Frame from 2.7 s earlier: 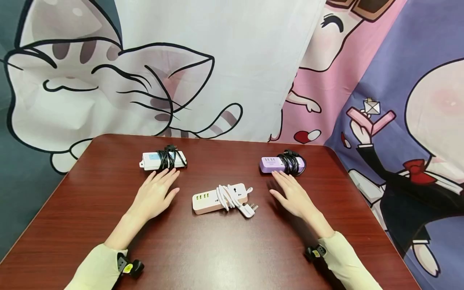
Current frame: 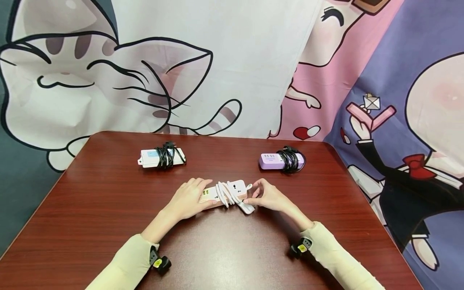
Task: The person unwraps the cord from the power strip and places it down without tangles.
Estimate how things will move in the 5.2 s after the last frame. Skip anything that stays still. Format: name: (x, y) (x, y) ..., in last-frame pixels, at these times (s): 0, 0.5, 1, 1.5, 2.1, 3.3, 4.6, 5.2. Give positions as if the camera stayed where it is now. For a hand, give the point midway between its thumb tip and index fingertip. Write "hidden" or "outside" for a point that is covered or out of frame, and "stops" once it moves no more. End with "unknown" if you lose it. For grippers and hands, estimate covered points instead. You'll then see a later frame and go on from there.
right hand: (249, 196) (247, 202) (245, 205) (244, 207) (243, 204) (240, 195) (241, 185) (243, 175)

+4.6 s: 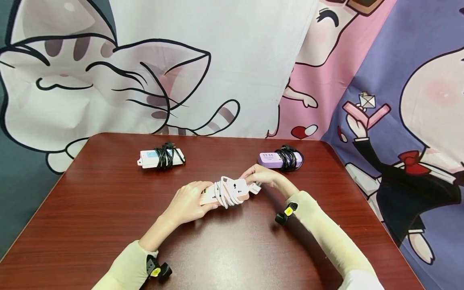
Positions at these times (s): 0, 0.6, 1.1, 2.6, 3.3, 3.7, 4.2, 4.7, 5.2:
pink and white power strip with white cord: (220, 194) (219, 195) (213, 189) (212, 186) (215, 196) (216, 199) (214, 197) (211, 194) (208, 191)
left hand: (214, 196) (212, 197) (206, 192) (206, 191) (208, 200) (209, 202) (207, 202) (205, 198) (203, 195)
right hand: (240, 184) (242, 174) (251, 177) (264, 188) (262, 179) (259, 174) (260, 169) (262, 166) (265, 170)

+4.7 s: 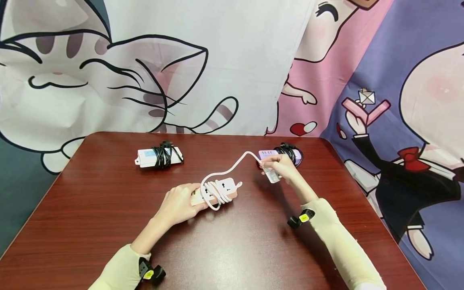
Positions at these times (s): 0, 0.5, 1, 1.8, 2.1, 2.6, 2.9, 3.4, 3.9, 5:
pink and white power strip with white cord: (210, 193) (207, 190) (203, 188) (200, 184) (199, 182) (196, 179) (196, 178) (195, 176) (195, 176) (198, 183)
left hand: (204, 197) (202, 195) (200, 192) (195, 189) (194, 185) (189, 184) (189, 183) (187, 183) (188, 184) (190, 188)
right hand: (261, 164) (265, 168) (270, 176) (279, 197) (280, 200) (282, 200) (283, 200) (285, 199) (286, 196) (288, 187)

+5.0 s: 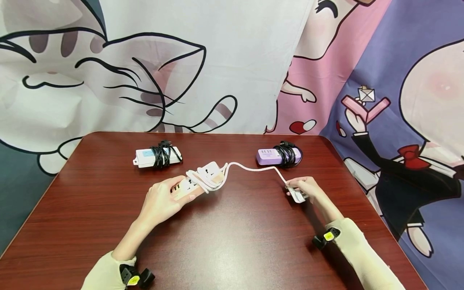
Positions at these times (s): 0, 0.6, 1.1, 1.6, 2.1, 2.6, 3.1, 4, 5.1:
pink and white power strip with white cord: (197, 183) (198, 181) (200, 191) (201, 196) (202, 202) (201, 204) (193, 196) (186, 187) (189, 188)
left hand: (189, 189) (188, 188) (189, 194) (191, 198) (194, 204) (194, 205) (186, 197) (178, 190) (183, 194)
right hand: (287, 186) (287, 184) (287, 179) (286, 171) (284, 160) (285, 150) (291, 150) (288, 179) (289, 188)

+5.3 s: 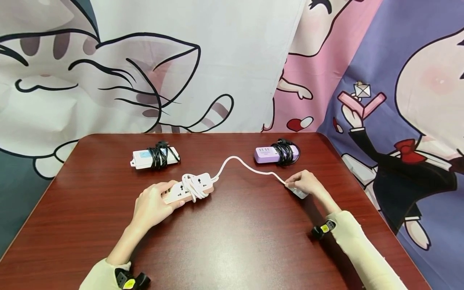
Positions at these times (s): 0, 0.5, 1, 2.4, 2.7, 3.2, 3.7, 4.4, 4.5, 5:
right hand: (287, 185) (285, 182) (281, 176) (229, 168) (224, 173) (221, 179) (223, 181) (222, 174) stops

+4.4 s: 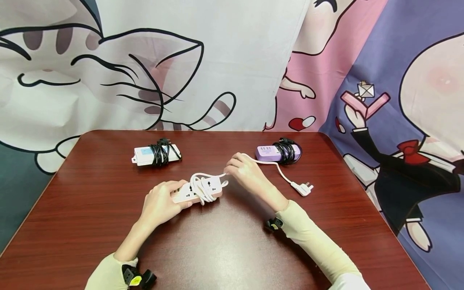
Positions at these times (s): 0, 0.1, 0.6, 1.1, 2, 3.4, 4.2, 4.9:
pink and white power strip with white cord: (196, 191) (196, 191) (195, 190) (193, 189) (188, 183) (182, 176) (183, 175) (194, 181)
left hand: (188, 195) (189, 195) (188, 194) (186, 192) (181, 189) (175, 182) (175, 182) (186, 187)
right hand: (224, 172) (224, 171) (226, 169) (233, 172) (244, 188) (248, 184) (236, 173) (233, 166)

